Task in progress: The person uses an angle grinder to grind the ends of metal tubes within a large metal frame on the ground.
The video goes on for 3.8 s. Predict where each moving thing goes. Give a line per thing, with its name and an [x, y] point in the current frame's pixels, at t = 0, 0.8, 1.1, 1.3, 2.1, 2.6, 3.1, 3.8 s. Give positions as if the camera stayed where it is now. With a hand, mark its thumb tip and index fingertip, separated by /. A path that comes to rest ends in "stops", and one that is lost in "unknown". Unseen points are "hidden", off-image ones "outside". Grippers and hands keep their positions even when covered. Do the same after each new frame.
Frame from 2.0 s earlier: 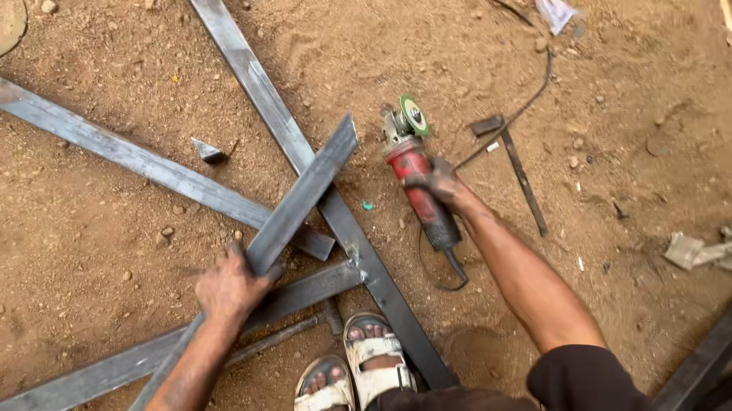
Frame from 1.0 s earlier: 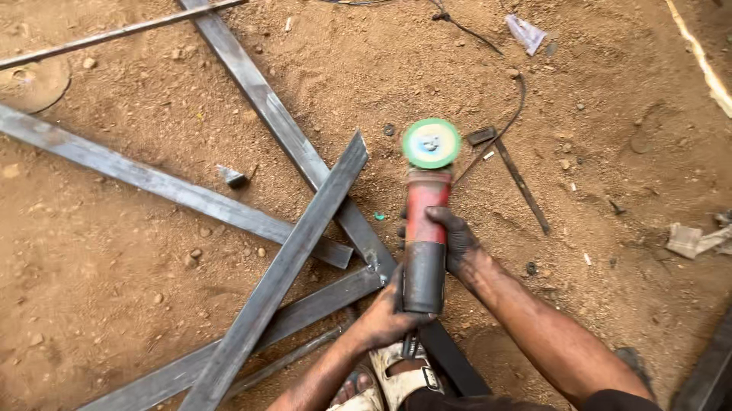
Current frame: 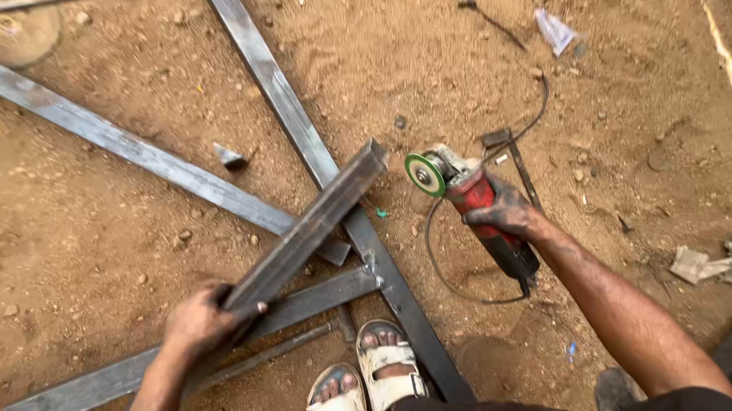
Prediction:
red and black angle grinder with green disc: [477, 208] [469, 196] [470, 194] [471, 193] [480, 175] [477, 181] stops
square steel tube with mitred end: [249, 296] [255, 291] [255, 292] [254, 292] [260, 289] stops
left hand: [264, 308]/[235, 294] [274, 312]/[238, 287] [274, 310]/[241, 290] [274, 311]/[243, 290] [280, 308]/[249, 287] [280, 306]/[249, 291] [283, 305]/[251, 296] [287, 304]/[255, 292]
right hand: [465, 224]/[475, 180] [456, 208]/[461, 167] [457, 208]/[463, 164] [459, 206]/[463, 164] [467, 191]/[469, 152] [464, 197]/[466, 154] stops

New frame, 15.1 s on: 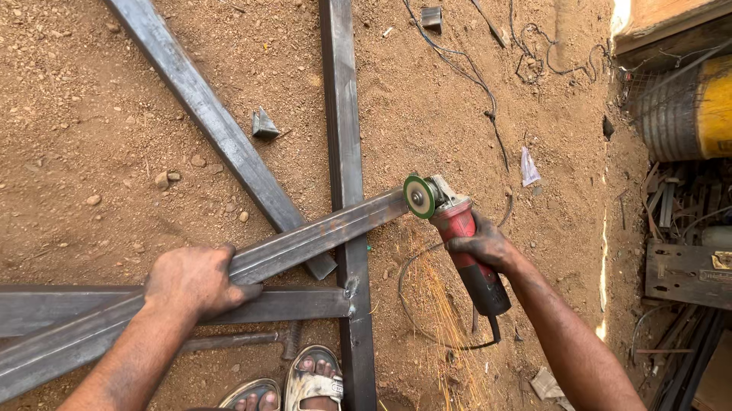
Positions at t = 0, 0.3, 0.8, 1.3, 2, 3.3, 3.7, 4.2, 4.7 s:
red and black angle grinder with green disc: [460, 237] [459, 239] [459, 243] [459, 241] [465, 237] [493, 297] [489, 300] [502, 319] [491, 330]
square steel tube with mitred end: [248, 266] [248, 267] [248, 269] [250, 271] [257, 268] [213, 247] [201, 239] [189, 257] [201, 250]
left hand: [259, 295]/[221, 273] [260, 295]/[220, 275] [259, 297]/[220, 277] [259, 298]/[224, 275] [266, 295]/[226, 278] [229, 251]/[196, 229] [204, 275]/[193, 216] [163, 283]/[181, 239] [191, 281]/[192, 228]
right hand: [448, 247]/[455, 217] [450, 249]/[457, 217] [448, 252]/[455, 221] [447, 250]/[453, 222] [452, 246]/[454, 218] [480, 303]/[487, 276] [477, 309]/[484, 279] [490, 324]/[498, 291] [480, 341]/[486, 304]

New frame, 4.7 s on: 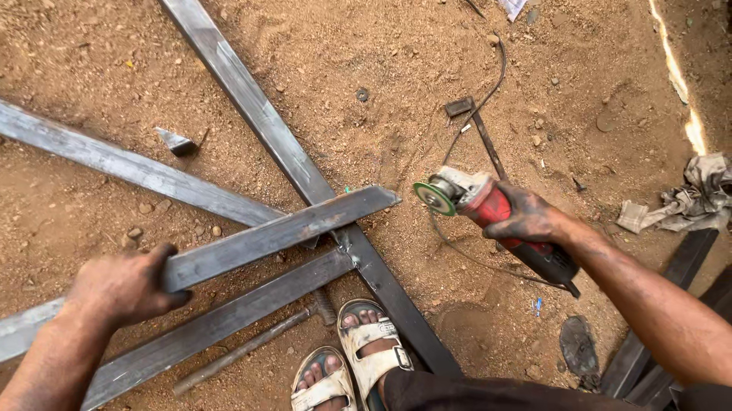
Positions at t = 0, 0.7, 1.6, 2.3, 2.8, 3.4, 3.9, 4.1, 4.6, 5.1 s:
red and black angle grinder with green disc: [499, 219] [470, 199] [475, 201] [470, 192] [466, 189] [468, 189] [467, 186] stops
square steel tube with mitred end: [186, 269] [214, 260] [204, 253] [210, 250] [211, 253] [212, 253] [211, 257] stops
left hand: [189, 300]/[171, 255] [221, 283]/[187, 258] [208, 276]/[175, 248] [217, 272]/[189, 241] [217, 276]/[191, 242] [216, 278]/[190, 253] [216, 280]/[188, 258] stops
right hand: [488, 235]/[487, 195] [466, 218]/[458, 175] [472, 222]/[465, 179] [467, 215]/[457, 176] [464, 210]/[453, 167] stops

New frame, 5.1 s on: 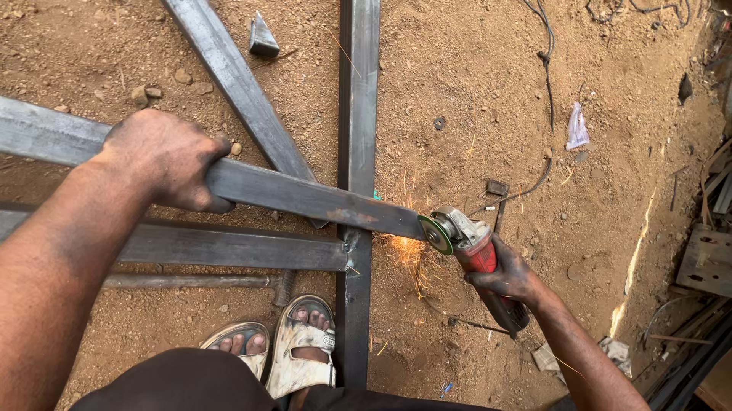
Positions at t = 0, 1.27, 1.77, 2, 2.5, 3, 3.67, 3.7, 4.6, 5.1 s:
red and black angle grinder with green disc: [479, 261] [483, 261] [484, 258] [484, 255] [484, 257] [492, 262] [491, 278] [491, 278] [492, 271] [492, 270]
square steel tube with mitred end: [229, 180] [238, 179] [240, 178] [241, 180] [241, 183] [237, 174] [234, 173] [234, 173] [243, 177] [245, 176]
right hand: [470, 281]/[477, 236] [473, 279]/[480, 236] [474, 277]/[479, 236] [476, 275]/[480, 233] [476, 277]/[479, 233] [483, 281]/[490, 239] [478, 295]/[485, 255] [478, 295]/[484, 255] [480, 291]/[486, 247] [480, 290]/[489, 248]

